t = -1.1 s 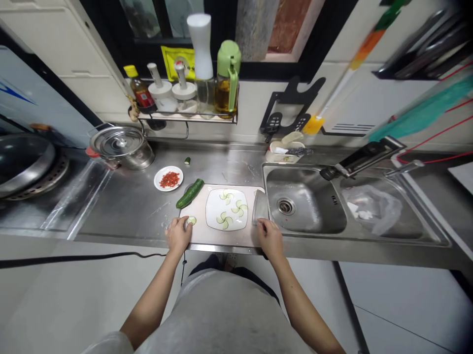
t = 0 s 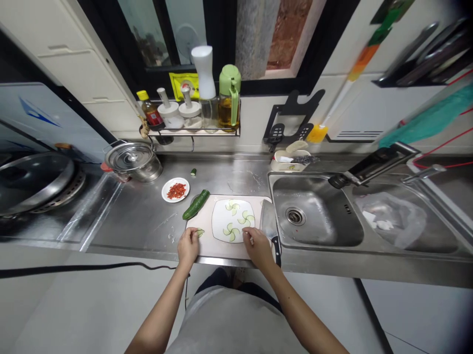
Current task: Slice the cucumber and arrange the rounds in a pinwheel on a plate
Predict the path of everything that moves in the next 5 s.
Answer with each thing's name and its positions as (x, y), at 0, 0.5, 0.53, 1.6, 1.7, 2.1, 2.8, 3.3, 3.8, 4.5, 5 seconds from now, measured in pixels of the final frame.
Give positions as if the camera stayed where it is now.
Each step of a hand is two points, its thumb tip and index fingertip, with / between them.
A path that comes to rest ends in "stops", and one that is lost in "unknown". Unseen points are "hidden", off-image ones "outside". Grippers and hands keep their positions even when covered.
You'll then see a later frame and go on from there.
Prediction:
thin cucumber slice: (200, 232) (203, 232) (204, 232) (221, 239) (221, 236) (216, 225) (217, 211) stops
left hand: (195, 234)/(197, 231) (200, 228)/(201, 226) (201, 228)/(202, 226) (222, 243)/(219, 231) (222, 241)/(219, 228) (217, 229)/(214, 219) (215, 214)/(215, 205) (216, 214)/(219, 208) stops
right hand: (245, 233)/(241, 232) (218, 232)/(216, 231) (216, 231)/(214, 230) (228, 245)/(226, 247) (226, 243)/(225, 246) (223, 231)/(221, 234) (221, 214)/(221, 219) (221, 214)/(221, 217) (219, 218)/(221, 220) stops

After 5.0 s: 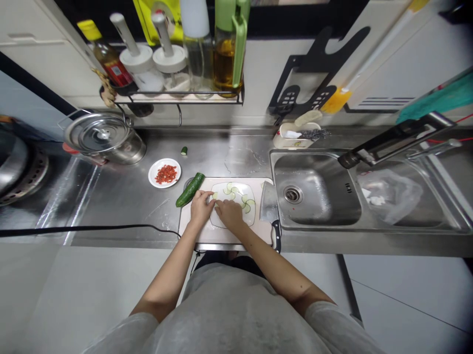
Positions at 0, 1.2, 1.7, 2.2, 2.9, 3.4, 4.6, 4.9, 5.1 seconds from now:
thin cucumber slice: (194, 221) (194, 221) (194, 220) (195, 220) (227, 229) (232, 227) (221, 215) (215, 205) (215, 200)
left hand: (214, 199)/(214, 193) (191, 210)/(191, 206) (193, 220)/(188, 217) (194, 221)/(192, 218) (230, 231)/(226, 227) (230, 227)/(231, 222) (222, 220)/(220, 210) (214, 207)/(212, 199) (212, 204)/(212, 197)
right hand: (218, 206)/(219, 205) (248, 204)/(246, 201) (267, 214)/(265, 212) (263, 217)/(260, 215) (231, 231)/(229, 229) (235, 231)/(233, 233) (226, 220)/(227, 222) (220, 204)/(221, 206) (219, 200)/(219, 202)

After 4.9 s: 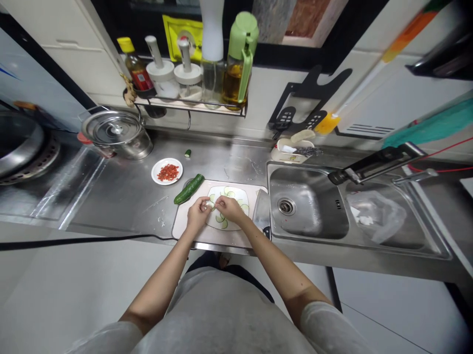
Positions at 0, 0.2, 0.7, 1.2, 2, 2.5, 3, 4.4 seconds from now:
left hand: (210, 206)/(209, 199) (209, 204)/(209, 197) (208, 203)/(209, 198) (210, 202)/(209, 197) (211, 200)/(208, 195) (211, 200)/(208, 195) (211, 201)/(208, 195) (191, 217)/(190, 215)
right hand: (216, 205)/(216, 206) (215, 201)/(215, 203) (215, 199)/(215, 200) (216, 199)/(217, 199) (224, 200)/(225, 201) (222, 201)/(224, 203) (222, 201)/(225, 203) (283, 226)/(280, 227)

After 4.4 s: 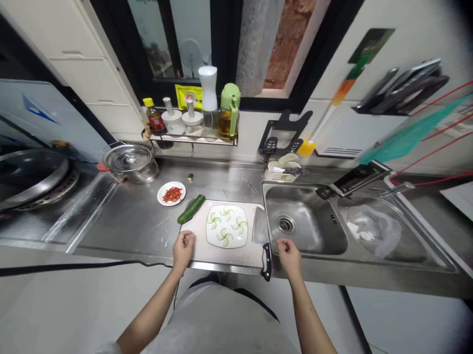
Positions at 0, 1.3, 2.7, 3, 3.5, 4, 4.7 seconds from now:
small red chili piece: hidden hidden hidden hidden hidden (167, 193) (203, 193)
left hand: (193, 235)/(191, 234) (172, 192)/(174, 192) (173, 189)/(173, 192) (172, 191)/(171, 192) (171, 192)/(170, 192) (170, 190)/(169, 192) (204, 192)/(202, 193)
right hand: (278, 239)/(278, 242) (281, 238)/(282, 242) (272, 235)/(274, 239) (269, 234)/(271, 238) (264, 230)/(265, 232) (267, 231)/(268, 234) (231, 210)/(230, 211)

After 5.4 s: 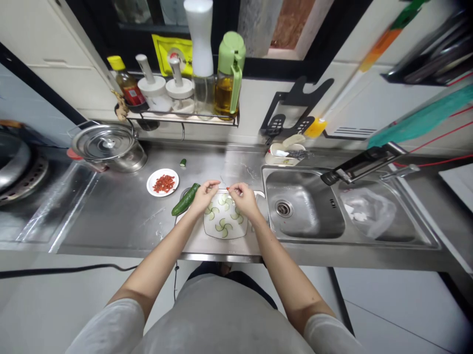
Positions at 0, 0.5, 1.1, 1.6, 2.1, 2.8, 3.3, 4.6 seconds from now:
small red chili piece: (227, 188) (226, 201) stops
small red chili piece: hidden hidden hidden hidden hidden hidden (168, 184) (243, 230)
left hand: (219, 187)/(219, 184) (221, 199)/(221, 197) (224, 200)/(223, 199) (223, 198)/(223, 197) (192, 198)/(191, 198) (174, 189)/(174, 187) (175, 186)/(175, 186) (241, 233)/(244, 233)
right hand: (231, 190)/(230, 192) (230, 201)/(228, 202) (228, 199)/(228, 201) (235, 201)/(235, 203) (270, 219)/(272, 223) (273, 225)/(275, 229) (273, 227)/(274, 232) (246, 232)/(244, 233)

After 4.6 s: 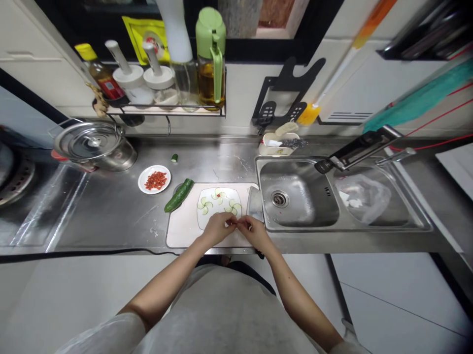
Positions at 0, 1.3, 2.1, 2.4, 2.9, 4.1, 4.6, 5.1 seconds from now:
small red chili piece: (236, 222) (232, 204) stops
left hand: (234, 226)/(237, 225) (229, 205)/(230, 204) (230, 206)/(231, 205) (230, 206)/(230, 205) (228, 204)/(229, 202) (186, 208)/(186, 208) (165, 198)/(166, 197) (160, 176)/(164, 176)
right hand: (238, 224)/(238, 225) (235, 206)/(235, 208) (237, 205)/(237, 206) (236, 205)/(236, 206) (237, 205)/(238, 205) (258, 208)/(257, 209) stops

